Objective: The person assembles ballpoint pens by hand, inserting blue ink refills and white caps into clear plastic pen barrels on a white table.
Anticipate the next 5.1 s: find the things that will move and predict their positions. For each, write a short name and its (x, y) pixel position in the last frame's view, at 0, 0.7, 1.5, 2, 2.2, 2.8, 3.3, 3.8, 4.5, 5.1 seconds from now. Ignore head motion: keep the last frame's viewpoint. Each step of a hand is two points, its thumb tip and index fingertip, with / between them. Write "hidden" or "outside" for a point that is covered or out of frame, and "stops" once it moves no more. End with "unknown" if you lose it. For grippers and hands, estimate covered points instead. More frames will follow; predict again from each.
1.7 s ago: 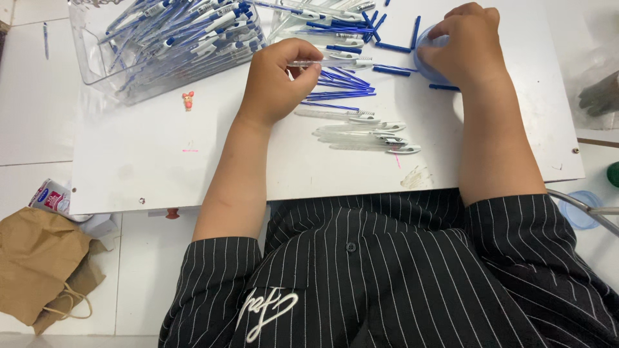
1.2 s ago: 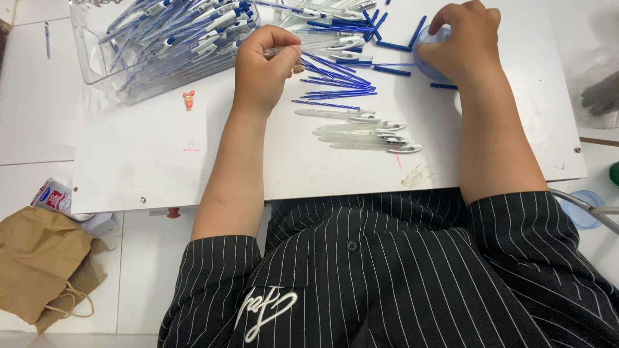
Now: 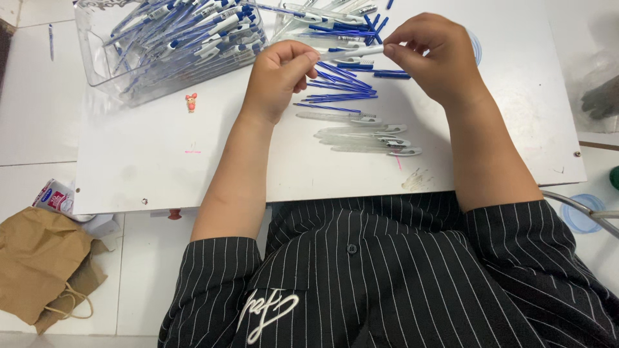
clear pen barrel with white clip: (346, 53) (350, 48) (340, 46) (340, 48) (340, 50) (340, 54) (347, 60) (313, 21) (348, 45) (351, 55)
thin blue ink refill: hidden hidden (362, 77) (375, 60) (391, 42) (392, 38) (354, 57) (313, 21) (342, 49) (345, 57)
short blue pen plunger: (391, 74) (391, 74) (391, 74) (391, 74) (391, 74) (391, 74) (391, 74) (387, 87) (391, 34) (385, 50)
left hand: (314, 56)/(317, 61) (323, 67)/(329, 77) (320, 63)/(312, 75) (310, 64)/(310, 68) (308, 64)/(311, 68) (311, 65)/(311, 72) (321, 68)/(318, 77) (296, 42)/(299, 54) (319, 61)/(318, 70) (319, 64)/(319, 69)
right hand: (387, 49)/(384, 45) (394, 31)/(383, 44) (382, 84)/(386, 79) (393, 59)/(389, 63) (417, 28)/(405, 36) (424, 18)/(414, 30) (377, 49)/(373, 36) (404, 86)/(400, 86) (417, 35)/(408, 30) (404, 40)/(392, 45)

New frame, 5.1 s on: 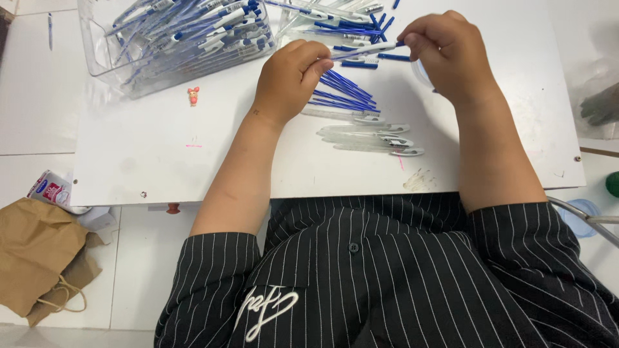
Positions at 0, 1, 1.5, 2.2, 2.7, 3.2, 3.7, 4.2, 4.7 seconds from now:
clear pen barrel with white clip: (343, 116) (343, 116) (343, 116) (343, 116) (343, 116) (343, 116) (343, 116) (356, 118) (360, 111)
left hand: (327, 60)/(327, 65) (327, 56)/(324, 64) (323, 52)/(324, 59) (327, 58)/(327, 65) (329, 59)/(328, 66) (185, 8)/outside (341, 77)/(349, 67) (354, 122)/(353, 104) (350, 112)/(353, 113)
right hand: (413, 38)/(401, 42) (405, 43)/(406, 52) (404, 48)/(396, 40) (403, 42)/(405, 48) (405, 26)/(405, 55) (422, 22)/(423, 17) (430, 28)/(433, 25) (376, 81)/(377, 78) (381, 65)/(378, 63)

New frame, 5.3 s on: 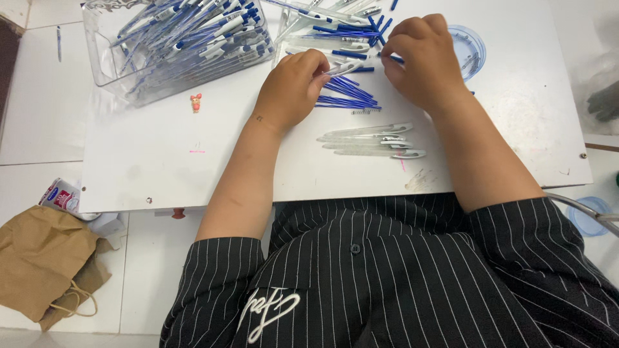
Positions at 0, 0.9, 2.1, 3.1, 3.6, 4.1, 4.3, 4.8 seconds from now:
clear pen barrel with white clip: (335, 72) (339, 60) (326, 53) (329, 59) (322, 47) (326, 61) (326, 62) (345, 71)
thin blue ink refill: hidden hidden (361, 79) (375, 54) (321, 49) (323, 62) (323, 63) hidden
short blue pen plunger: (361, 70) (361, 70) (361, 70) (361, 70) (355, 68) (368, 51) (367, 52) (369, 59)
left hand: (322, 77)/(322, 76) (324, 70)/(332, 58) (314, 65)/(317, 59) (296, 70)/(317, 68) (311, 60)/(313, 53) (313, 69)/(320, 65) (314, 69)/(321, 64) (330, 75)/(342, 70)
right hand: (384, 56)/(383, 55) (371, 54)/(367, 45) (387, 69)/(385, 71) (418, 48)/(404, 49) (370, 65)/(372, 59) (393, 50)/(391, 49) (391, 48)/(389, 49) (375, 55)/(372, 59)

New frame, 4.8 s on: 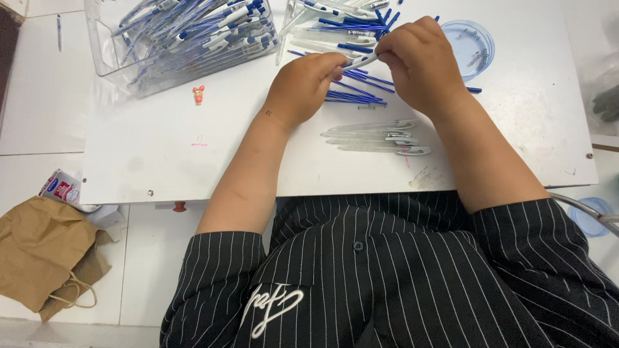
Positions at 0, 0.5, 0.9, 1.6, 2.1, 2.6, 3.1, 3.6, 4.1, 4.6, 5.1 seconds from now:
clear pen barrel with white clip: (352, 66) (355, 64) (359, 67) (362, 71) (362, 72) (358, 63) (357, 64) (344, 42) hidden hidden hidden
short blue pen plunger: (376, 53) (379, 47) hidden hidden (389, 63) hidden hidden hidden hidden hidden hidden
left hand: (336, 70)/(348, 65) (342, 68)/(352, 61) (346, 71)/(352, 76) (348, 73)/(351, 81) (347, 75)/(352, 80) (343, 68)/(349, 74) (342, 67)/(349, 76) (330, 52)/(334, 48) (219, 12)/(224, 1) (371, 127)/(369, 115) (361, 115)/(363, 115)
right hand: (382, 50)/(380, 53) (388, 52)/(381, 48) (386, 44)/(385, 63) (384, 35)/(396, 78) (385, 33)/(403, 78) (389, 43)/(387, 59) (386, 41)/(388, 64) (399, 28)/(391, 38) (410, 31)/(410, 24) (469, 14)/(465, 20) (470, 38)/(456, 33)

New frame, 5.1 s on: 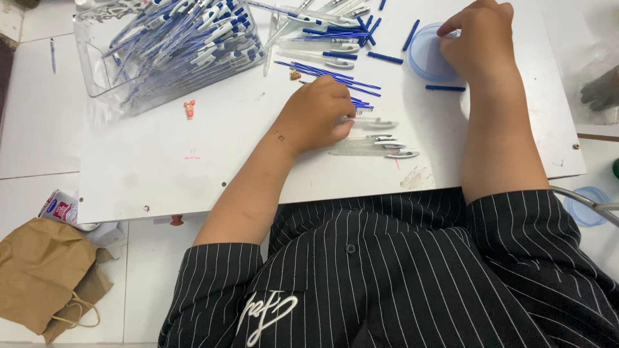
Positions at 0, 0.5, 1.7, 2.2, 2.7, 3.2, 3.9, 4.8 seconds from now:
clear pen barrel with white clip: (361, 122) (341, 66) (351, 65) (347, 55) (334, 52) (311, 37) (333, 61) (323, 36)
thin blue ink refill: hidden hidden hidden hidden (343, 79) (378, 29) (346, 56) (321, 38)
short blue pen plunger: (385, 58) (385, 58) (385, 58) (385, 58) (385, 58) (385, 58) (385, 58) (367, 35)
left hand: (348, 120)/(350, 120) (317, 74)/(319, 77) (328, 77)/(333, 74) (325, 73)/(333, 68) (314, 71)/(323, 65) (284, 61)/(301, 41) (313, 70)/(325, 63) (301, 61)/(314, 45)
right hand: (450, 39)/(436, 35) (445, 35)/(438, 36) (392, 20)/(390, 22) (380, 30)/(376, 20) (373, 77)/(370, 83) (426, 24)/(413, 23) (379, 45)/(373, 39) (390, 36)/(382, 32)

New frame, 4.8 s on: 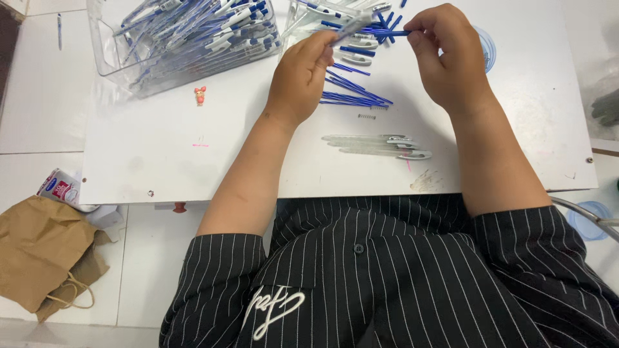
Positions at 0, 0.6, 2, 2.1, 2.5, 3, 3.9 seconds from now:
clear pen barrel with white clip: (348, 30) (350, 41) (360, 55) (361, 56) (364, 58) (343, 35) hidden
thin blue ink refill: (345, 32) (346, 43) (354, 58) (356, 59) (358, 61) hidden hidden
short blue pen plunger: (393, 33) (403, 24) (395, 45) (396, 46) hidden hidden hidden
left hand: (323, 55)/(338, 39) (329, 54)/(341, 44) (340, 66)/(350, 59) (341, 66)/(350, 58) (344, 69)/(354, 59) (318, 46)/(330, 36) (336, 64)/(355, 50)
right hand: (416, 35)/(409, 30) (433, 27)/(424, 22) (405, 47)/(395, 43) (404, 48)/(395, 44) (405, 46)/(400, 59) (413, 26)/(397, 38) (409, 43)/(409, 36)

